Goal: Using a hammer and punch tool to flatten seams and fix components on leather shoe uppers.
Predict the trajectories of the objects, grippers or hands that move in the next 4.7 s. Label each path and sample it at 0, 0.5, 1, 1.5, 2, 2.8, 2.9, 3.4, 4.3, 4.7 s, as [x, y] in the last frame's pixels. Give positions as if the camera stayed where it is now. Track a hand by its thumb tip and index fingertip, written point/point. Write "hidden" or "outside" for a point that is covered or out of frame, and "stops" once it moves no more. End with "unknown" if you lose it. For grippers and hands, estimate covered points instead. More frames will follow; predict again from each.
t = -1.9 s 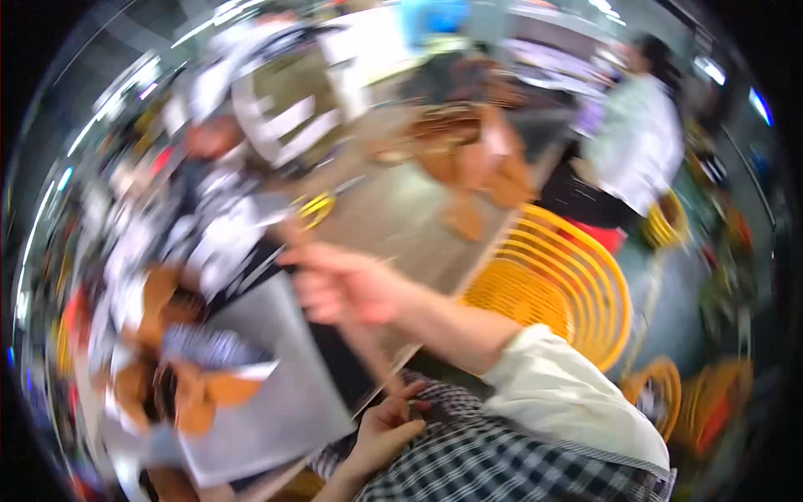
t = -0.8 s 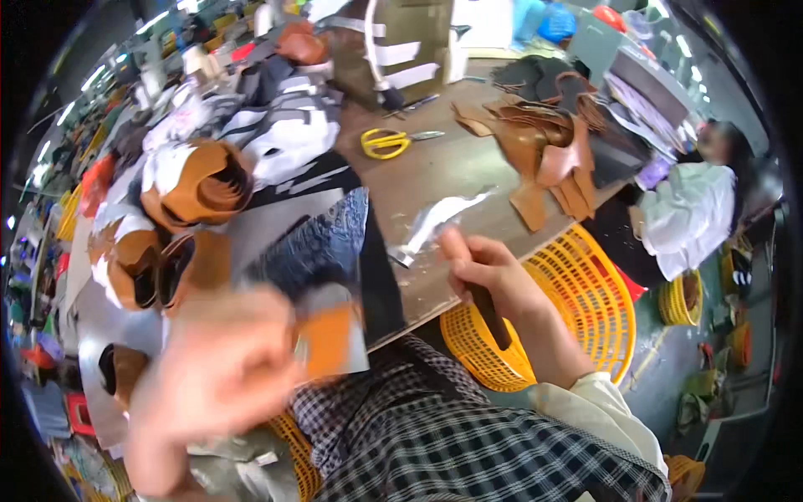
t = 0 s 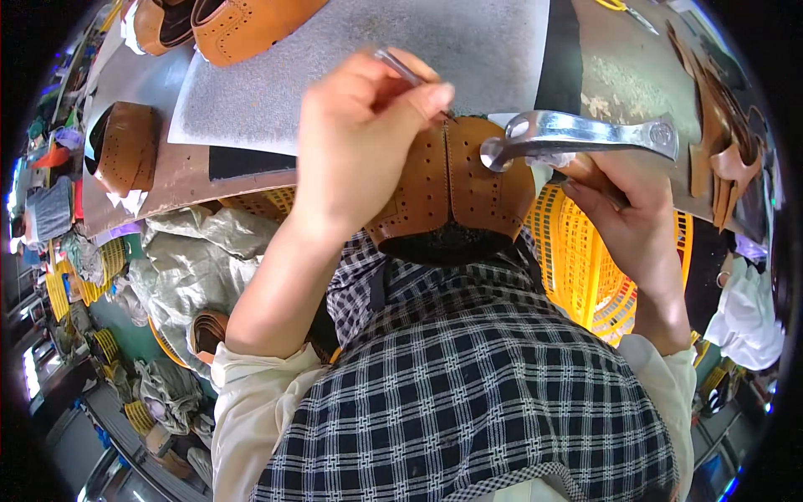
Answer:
steel hammer with wooden handle: [571, 138] [574, 139] [593, 117] [597, 115] [566, 122] [572, 83] [569, 87] [568, 73] [568, 133] [575, 148]
thin metal punch: [412, 80] [418, 92] [398, 86] hidden hidden hidden hidden hidden [453, 319] [408, 85]
brown leather shoe upper: [452, 186] [451, 184] [451, 184] [472, 187] [399, 195] hidden hidden hidden hidden hidden
brown leather shoe upper: [251, 25] [251, 25] [251, 25] [251, 25] [251, 25] [251, 25] [251, 25] [267, 5] [442, 178] [450, 182]
left hand: [434, 86]/[427, 85] [439, 106]/[433, 102] [422, 96]/[426, 97] [446, 118]/[442, 111] [355, 288]/[359, 274] [267, 34]/[250, 43] [275, 34]/[252, 46] [259, 51]/[251, 41] [429, 310]/[439, 289] [431, 93]/[427, 91]
right hand: [571, 185]/[572, 149] [578, 184]/[575, 149] [587, 179]/[591, 134] [604, 169]/[606, 152] [573, 173]/[569, 159] [566, 132]/[570, 135] [567, 133]/[571, 130] [565, 124]/[567, 126] [573, 181]/[574, 145] [569, 189]/[573, 161]

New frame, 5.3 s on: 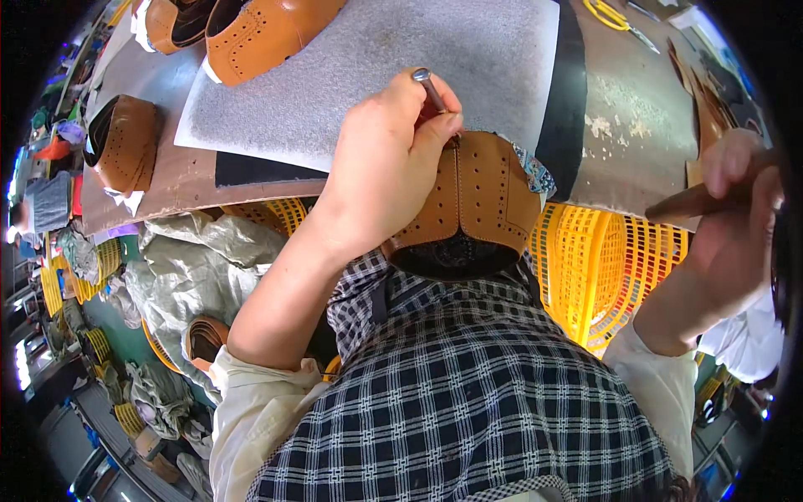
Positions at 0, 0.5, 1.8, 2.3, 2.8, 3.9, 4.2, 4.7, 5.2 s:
steel hammer with wooden handle: [759, 182] [659, 78] [630, 123] [614, 122] [591, 181] [708, 86] [635, 127] [613, 163] [601, 110]
thin metal punch: [434, 98] [489, 109] [243, 180] [259, 50] [446, 322] [482, 122] [434, 107] [441, 100] [244, 184]
brown leather shoe upper: [462, 201] [485, 208] [298, 31] hidden hidden hidden hidden hidden hidden
brown leather shoe upper: [270, 35] [270, 35] [270, 35] [289, 7] [463, 196] [482, 211] [469, 210] [477, 209] [246, 44]
left hand: [449, 117]/[445, 113] [476, 134]/[458, 125] [194, 189]/[179, 187] [246, 50]/[239, 52] [429, 315]/[429, 306] [478, 144]/[477, 137] [450, 124]/[452, 122] [460, 125]/[447, 130] [199, 201]/[189, 194]
right hand: [755, 180]/[733, 161] [655, 154]/[656, 119] [621, 173]/[620, 158] [603, 166]/[599, 161] [572, 208]/[575, 175] [652, 169]/[664, 133] [615, 190]/[627, 143] [597, 199]/[600, 171] [594, 154]/[589, 138]

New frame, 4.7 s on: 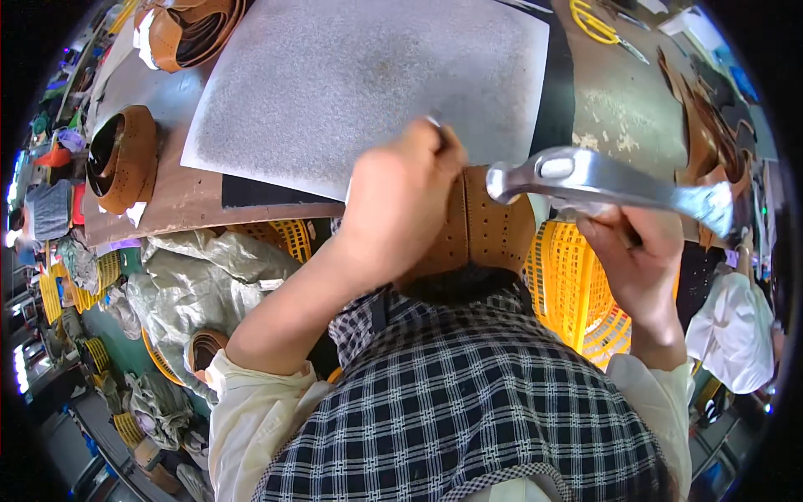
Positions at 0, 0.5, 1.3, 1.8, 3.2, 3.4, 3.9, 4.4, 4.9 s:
steel hammer with wooden handle: [596, 186] [585, 125] [562, 104] [573, 86] stops
thin metal punch: [435, 129] [253, 209] hidden hidden hidden hidden hidden hidden hidden
brown leather shoe upper: [470, 228] [189, 85] hidden hidden hidden hidden hidden hidden hidden
small nested stack of brown uppers: [123, 159] [123, 159] [130, 180] [172, 324] hidden hidden hidden hidden hidden
long stack of brown and white uppers: [186, 31] [186, 31] [186, 31] [186, 31] [186, 31] [195, 8] outside [111, 38] outside
left hand: [453, 153]/[441, 157] [210, 223]/[201, 217] [130, 177]/[116, 180] [190, 319]/[174, 328] [118, 66]/[139, 73] [143, 37]/[164, 32] [147, 26]/[168, 12] [69, 89]/[80, 81] [163, 30]/[195, 12]
right hand: [582, 219]/[584, 193] [582, 171]/[578, 156] [583, 140]/[576, 127] [580, 127]/[574, 118] [262, 74]/[238, 22] [252, 83]/[233, 28] [255, 78]/[233, 22] [181, 89]/[203, 33] [331, 141]/[312, 88]

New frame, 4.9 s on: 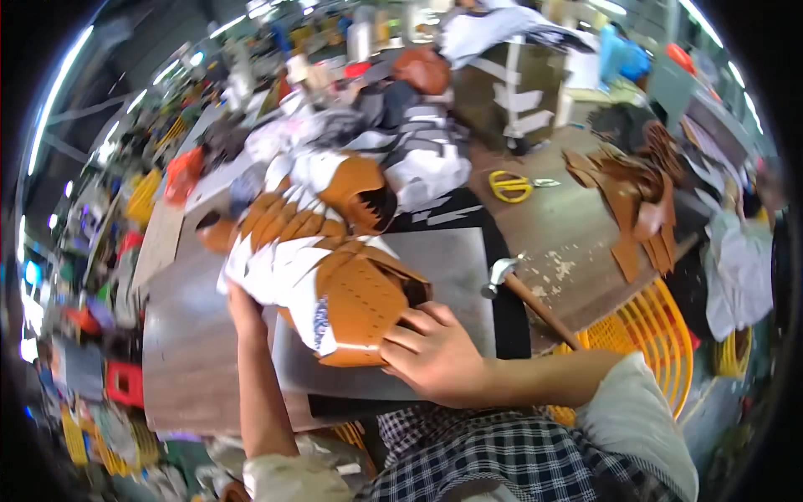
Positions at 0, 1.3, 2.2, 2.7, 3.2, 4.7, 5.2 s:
steel hammer with wooden handle: [508, 276] [508, 276] [511, 268] [559, 280] [564, 289] [544, 362] [564, 326]
thin metal punch: hidden hidden hidden hidden hidden [463, 358] [500, 351]
long stack of brown and white uppers: [320, 270] [297, 309] [334, 291] [323, 317] stops
brown leather shoe upper: hidden hidden [381, 303] [505, 265] [463, 264] [451, 295] [451, 295]
brown leather shoe upper: hidden hidden hidden [378, 358] [378, 358] [497, 395] [506, 395]
left hand: [229, 272]/[246, 258] [219, 258]/[217, 253] [409, 355]/[417, 335] [488, 315]/[492, 288] [466, 302]/[469, 285] [480, 361]/[475, 364] [491, 366]/[488, 362]
right hand: [393, 371]/[378, 348] [393, 367]/[394, 363] [525, 296]/[526, 275] [561, 312]/[558, 299] [564, 320]/[563, 302] [546, 377]/[539, 362] [569, 356]/[572, 345]

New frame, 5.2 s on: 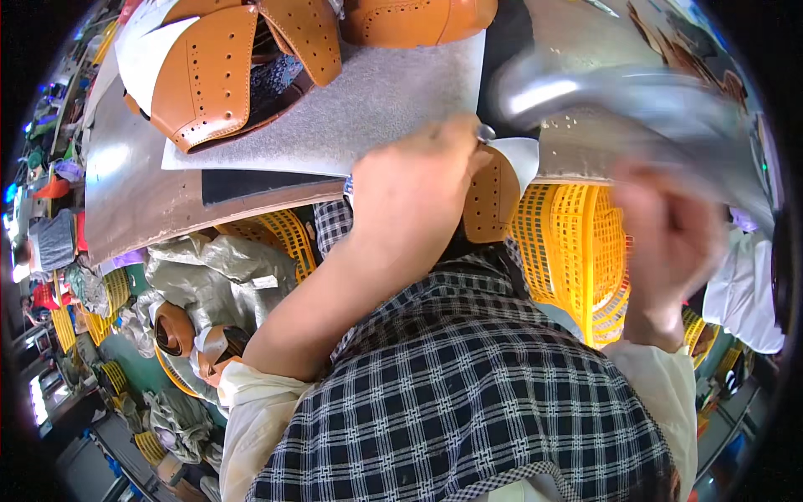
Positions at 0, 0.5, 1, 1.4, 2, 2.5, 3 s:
steel hammer with wooden handle: [621, 113] [619, 137] [530, 168] [525, 130] [584, 65] [558, 63] [572, 51]
thin metal punch: [483, 134] [407, 131] [266, 194] [184, 248] [121, 305] hidden hidden
brown leather shoe upper: [477, 201] [448, 199] [419, 205] [389, 208] [105, 232] [152, 175] hidden
left hand: [462, 154]/[458, 145] [430, 140]/[428, 139] [410, 277]/[406, 270] [376, 284]/[372, 280] [118, 270]/[113, 273] [139, 183]/[126, 182] [136, 191]/[125, 194]
right hand: [612, 181]/[622, 164] [605, 193]/[621, 169] [533, 196]/[524, 169] [532, 178]/[527, 139] [587, 89]/[592, 70] [569, 87]/[574, 63] [578, 76]/[582, 53]

